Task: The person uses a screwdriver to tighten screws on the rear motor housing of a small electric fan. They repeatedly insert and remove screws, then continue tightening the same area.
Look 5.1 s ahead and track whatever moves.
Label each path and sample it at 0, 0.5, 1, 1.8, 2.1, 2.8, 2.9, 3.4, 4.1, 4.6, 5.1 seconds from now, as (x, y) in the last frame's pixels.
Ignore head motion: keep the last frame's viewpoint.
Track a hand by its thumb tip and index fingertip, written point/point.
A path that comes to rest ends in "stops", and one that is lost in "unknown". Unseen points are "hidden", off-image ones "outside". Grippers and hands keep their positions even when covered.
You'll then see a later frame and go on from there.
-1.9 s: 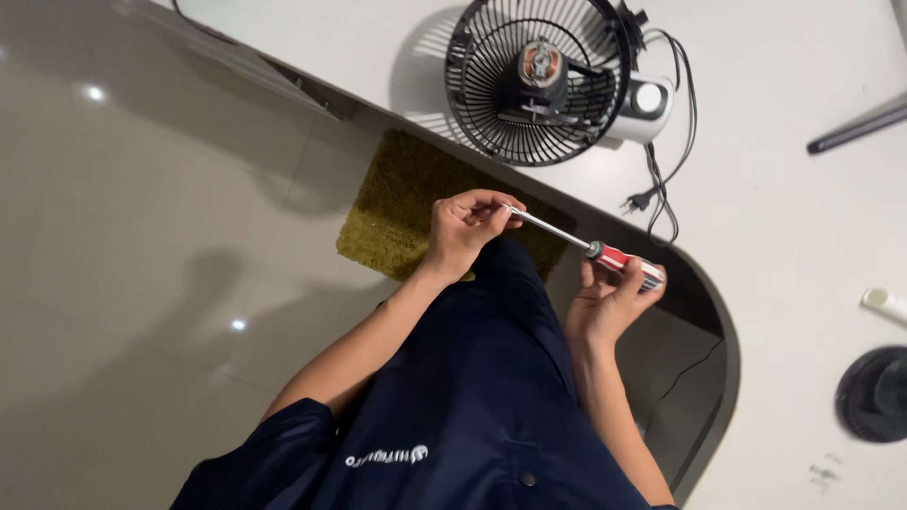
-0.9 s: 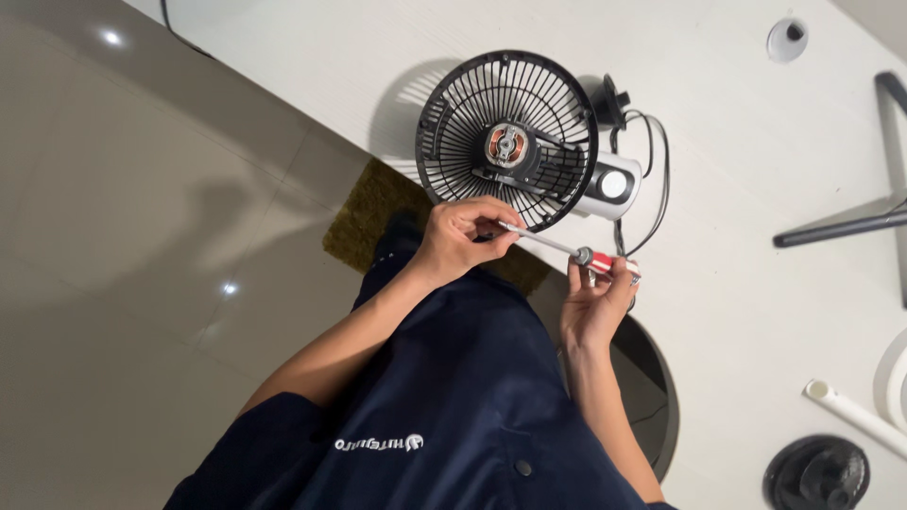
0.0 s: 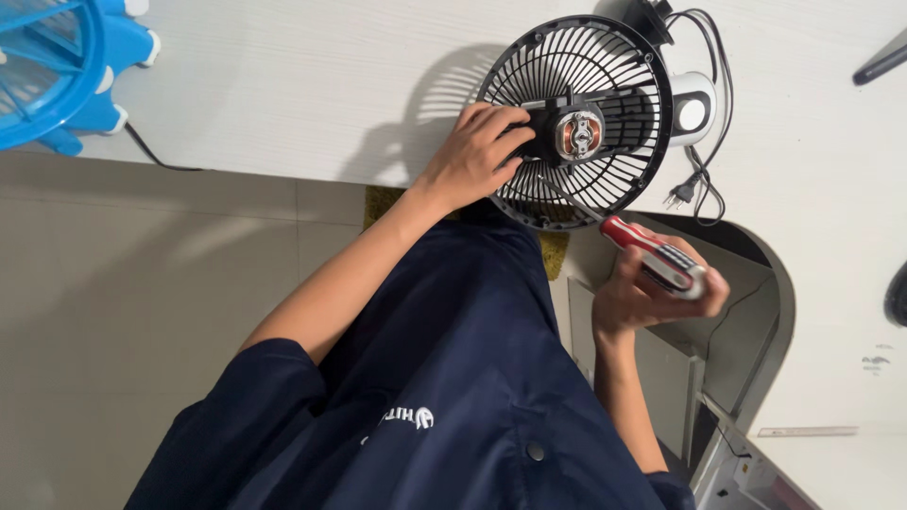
red and white handled screwdriver: (626, 237) (575, 189) (567, 175) (566, 174) (550, 168) (531, 159) (531, 156) (522, 156) (522, 166) (536, 159) (540, 166)
small black fan with exposed motor: (581, 125) (541, 96) (517, 92) (502, 111) (508, 113) (500, 111) (500, 111) (495, 110) (503, 115) stops
left hand: (518, 160)/(530, 134) (497, 137)/(516, 116) (495, 137)/(512, 120) (483, 141)/(475, 87) (482, 145)/(447, 98) (482, 139)/(454, 97) stops
right hand: (637, 242)/(713, 266) (561, 194)/(618, 201) (559, 179)/(608, 180) (549, 169)/(602, 168) (547, 171)/(567, 153) (542, 187)/(551, 154) (545, 177)/(547, 145) (526, 161)/(543, 139) (535, 198)/(526, 162) (539, 176)/(554, 149) (551, 174)/(579, 165)

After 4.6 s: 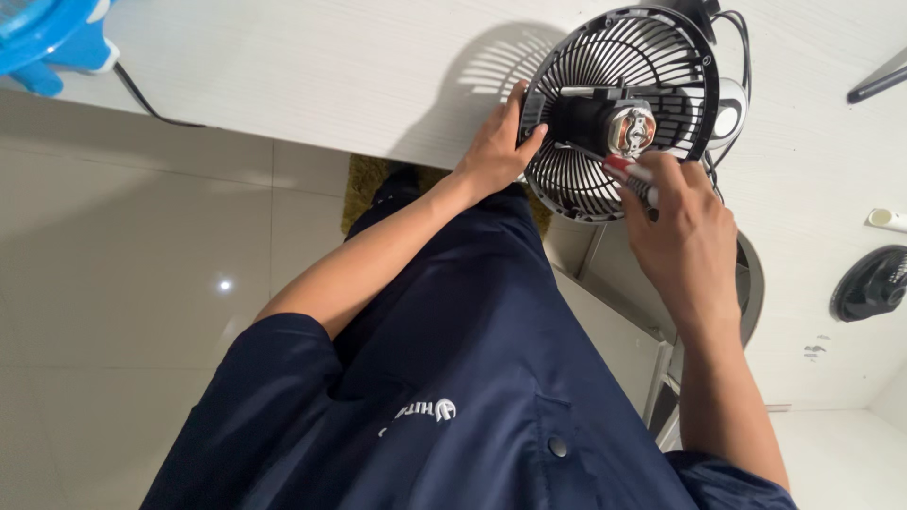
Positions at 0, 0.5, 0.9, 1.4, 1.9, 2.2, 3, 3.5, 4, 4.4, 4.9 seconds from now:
red and white handled screwdriver: (621, 167) (615, 173) (614, 169) (614, 163) (619, 166) (621, 172) (612, 175) (607, 172) (604, 184) (618, 176) (619, 173)
right hand: (621, 186)/(642, 159) (628, 182)/(657, 177) (621, 179)/(650, 184) (624, 172)/(653, 160) (622, 184)/(660, 172) (619, 192)/(651, 158) (617, 209)/(628, 164) (611, 210)/(607, 179) (614, 218)/(615, 182) (619, 191)/(650, 171) (624, 179)/(650, 172)

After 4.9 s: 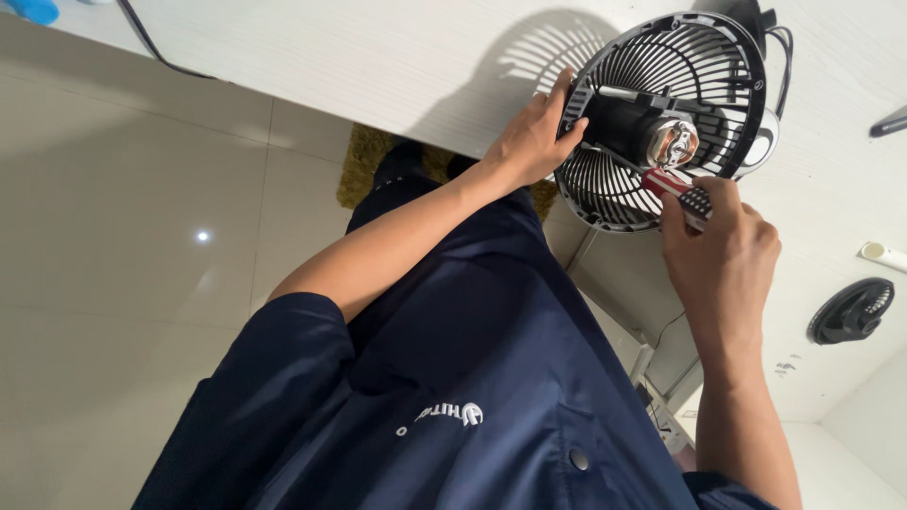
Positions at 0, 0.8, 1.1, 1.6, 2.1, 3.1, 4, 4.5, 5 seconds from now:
red and white handled screwdriver: (663, 187) (663, 180) (659, 174) (654, 181) (659, 186) (652, 178) (666, 188) (701, 267) (673, 299)
small black fan with exposed motor: (662, 126) (654, 121) (658, 121) (658, 124) (659, 120) (644, 121) (617, 118) (595, 96) (589, 40)
left hand: (581, 122)/(560, 67) (579, 117)/(555, 61) (577, 119)/(558, 67) (580, 119)/(557, 65) (580, 115)/(554, 59) (580, 115)/(556, 56) (568, 117)/(542, 56) (562, 115)/(531, 50) (673, 161)/(690, 120)
right hand: (668, 193)/(696, 189) (664, 210)/(711, 174) (667, 200)/(684, 173) (661, 209)/(674, 175) (665, 228)/(681, 190) (650, 190)/(676, 170) (657, 205)/(686, 180) (732, 297)/(733, 290) (684, 334)/(671, 312)

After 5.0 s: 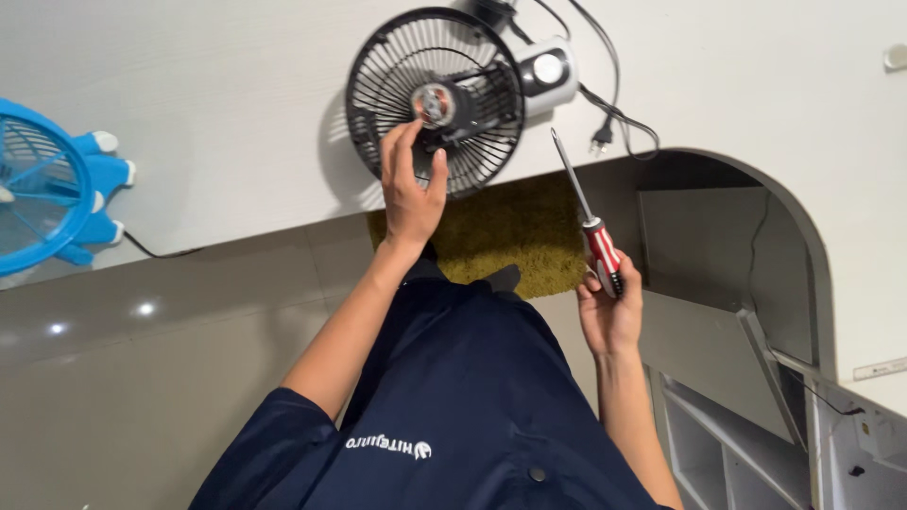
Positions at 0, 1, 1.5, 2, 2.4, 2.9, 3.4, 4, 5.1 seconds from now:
red and white handled screwdriver: (597, 238) (710, 287) (824, 348) (853, 362) (854, 378) (891, 332) (831, 283) (656, 250) (539, 204)
small silver screw: hidden hidden hidden hidden hidden outside (862, 201) (582, 207) (431, 181)
left hand: (440, 151)/(417, 121) (785, 243)/(785, 236) (898, 302)/(887, 295) (904, 318)/outside (869, 322)/(871, 328) outside (865, 190)/(859, 197) (580, 206)/(579, 206) (422, 182)/(431, 176)
right hand: (629, 261)/(609, 249) (703, 290)/(700, 283) (825, 343)/(812, 340) (856, 356)/(843, 354) (855, 370)/(845, 367) (890, 329)/(876, 326) (824, 283)/(819, 277) (655, 265)/(652, 248) (572, 213)/(537, 184)

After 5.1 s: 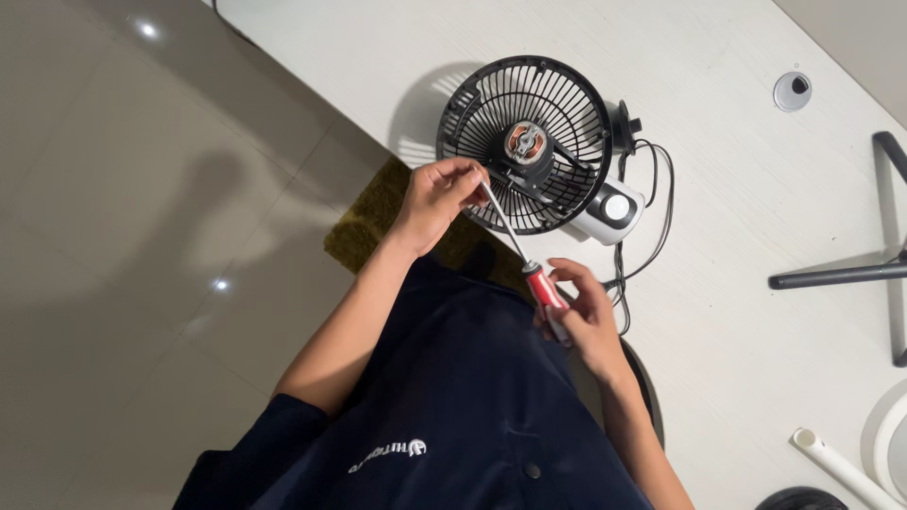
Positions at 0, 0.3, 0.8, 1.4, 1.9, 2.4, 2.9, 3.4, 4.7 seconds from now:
red and white handled screwdriver: (537, 279) (571, 223) (562, 200) (563, 118) (532, 98) (513, 87) (508, 88) (506, 89) (493, 70)
small silver screw: (482, 180) (477, 137) (450, 96) hidden hidden hidden hidden hidden hidden
left hand: (475, 174)/(484, 176) (471, 131)/(479, 131) (459, 117)/(465, 102) (454, 137)/(461, 97) (451, 137)/(455, 93) (445, 134)/(455, 91) (443, 134)/(453, 93) (441, 133)/(452, 94) (447, 140)/(462, 94)
right hand: (553, 310)/(550, 263) (625, 244)/(629, 223) (621, 215)/(597, 215) (596, 124)/(674, 121) (553, 88)/(592, 76) (525, 80)/(550, 58) (518, 81)/(547, 60) (517, 84)/(542, 64) (496, 60)/(535, 55)

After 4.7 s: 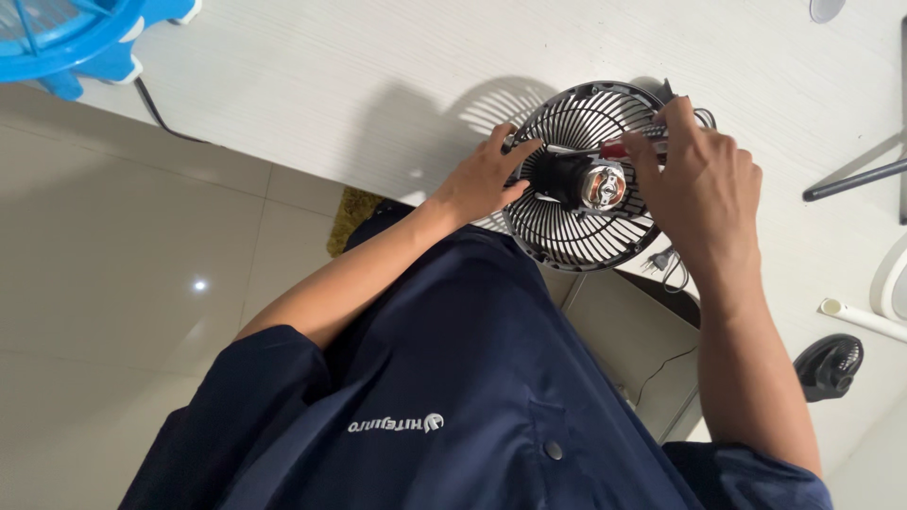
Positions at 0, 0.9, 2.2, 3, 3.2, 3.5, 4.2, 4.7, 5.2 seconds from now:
red and white handled screwdriver: (616, 147) (609, 139) (622, 143) (622, 132) (623, 131) (619, 125) (633, 129) (642, 134) (641, 140)
left hand: (528, 186)/(540, 137) (532, 185)/(521, 124) stops
right hand: (624, 141)/(665, 128) (614, 127)/(644, 96) (638, 118)/(664, 118) (630, 135)/(642, 97) (629, 122)/(651, 89) (623, 135)/(634, 85) (637, 140)/(659, 95) (646, 141)/(679, 98) (652, 151)/(679, 109)

